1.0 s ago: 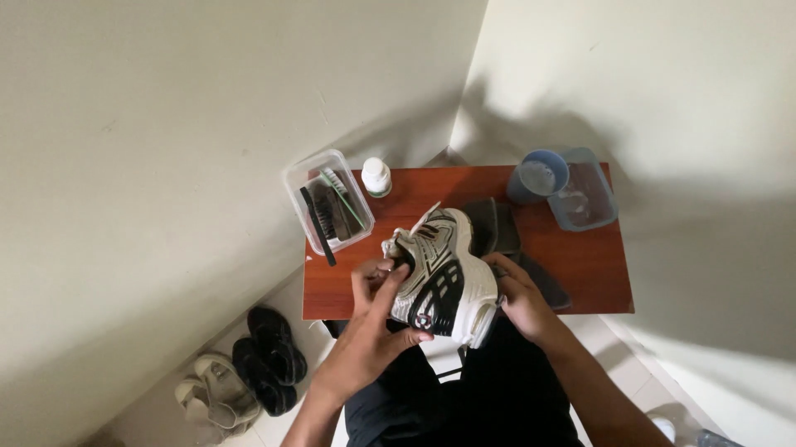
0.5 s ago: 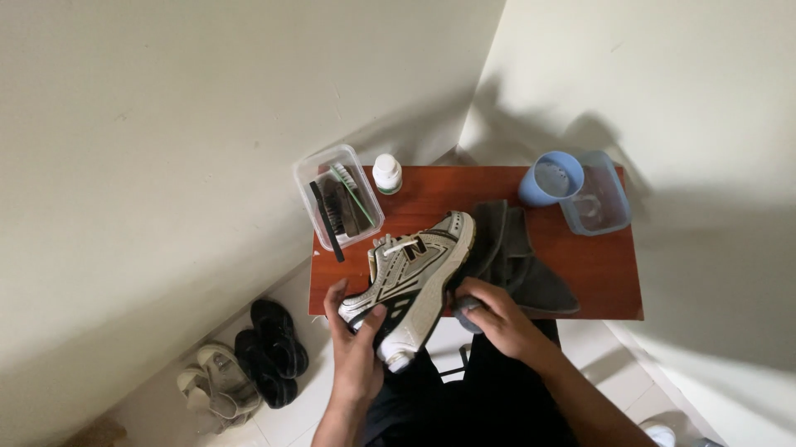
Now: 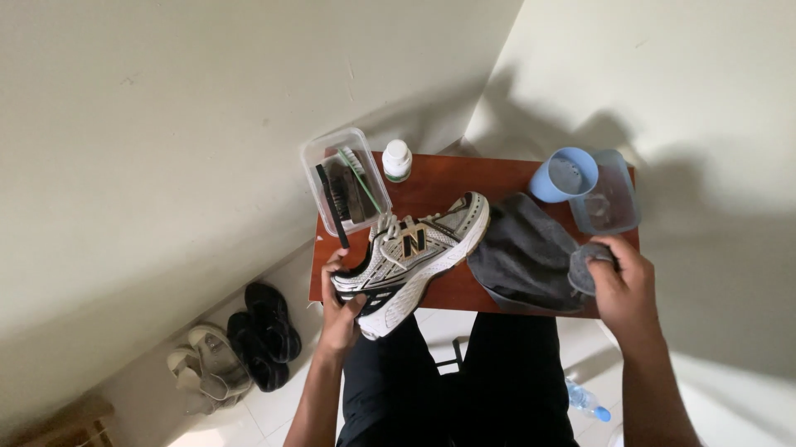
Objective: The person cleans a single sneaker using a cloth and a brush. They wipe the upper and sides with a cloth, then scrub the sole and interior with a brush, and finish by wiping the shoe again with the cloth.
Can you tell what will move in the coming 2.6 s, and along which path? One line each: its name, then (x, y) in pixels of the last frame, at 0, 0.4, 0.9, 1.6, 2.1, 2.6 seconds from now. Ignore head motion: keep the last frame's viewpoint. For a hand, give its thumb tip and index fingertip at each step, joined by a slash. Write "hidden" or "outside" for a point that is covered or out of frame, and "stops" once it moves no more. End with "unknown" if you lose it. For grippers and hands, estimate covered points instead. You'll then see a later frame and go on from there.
white and black sneaker: (413, 258) (424, 262) (445, 257) (471, 250) (469, 253) (438, 266)
dark grey cloth: (529, 255) (518, 249) (516, 254) (546, 270) (567, 268) (553, 277)
left hand: (368, 295)/(344, 276) (374, 294)/(345, 266) (416, 304)/(381, 304) (463, 307)/(441, 310) (471, 311)/(451, 306) (386, 320)/(376, 300)
right hand: (591, 261)/(584, 244) (498, 280)/(529, 235) (524, 260)/(535, 243) (584, 286)/(576, 264) (580, 287)/(577, 261) (555, 285)/(558, 261)

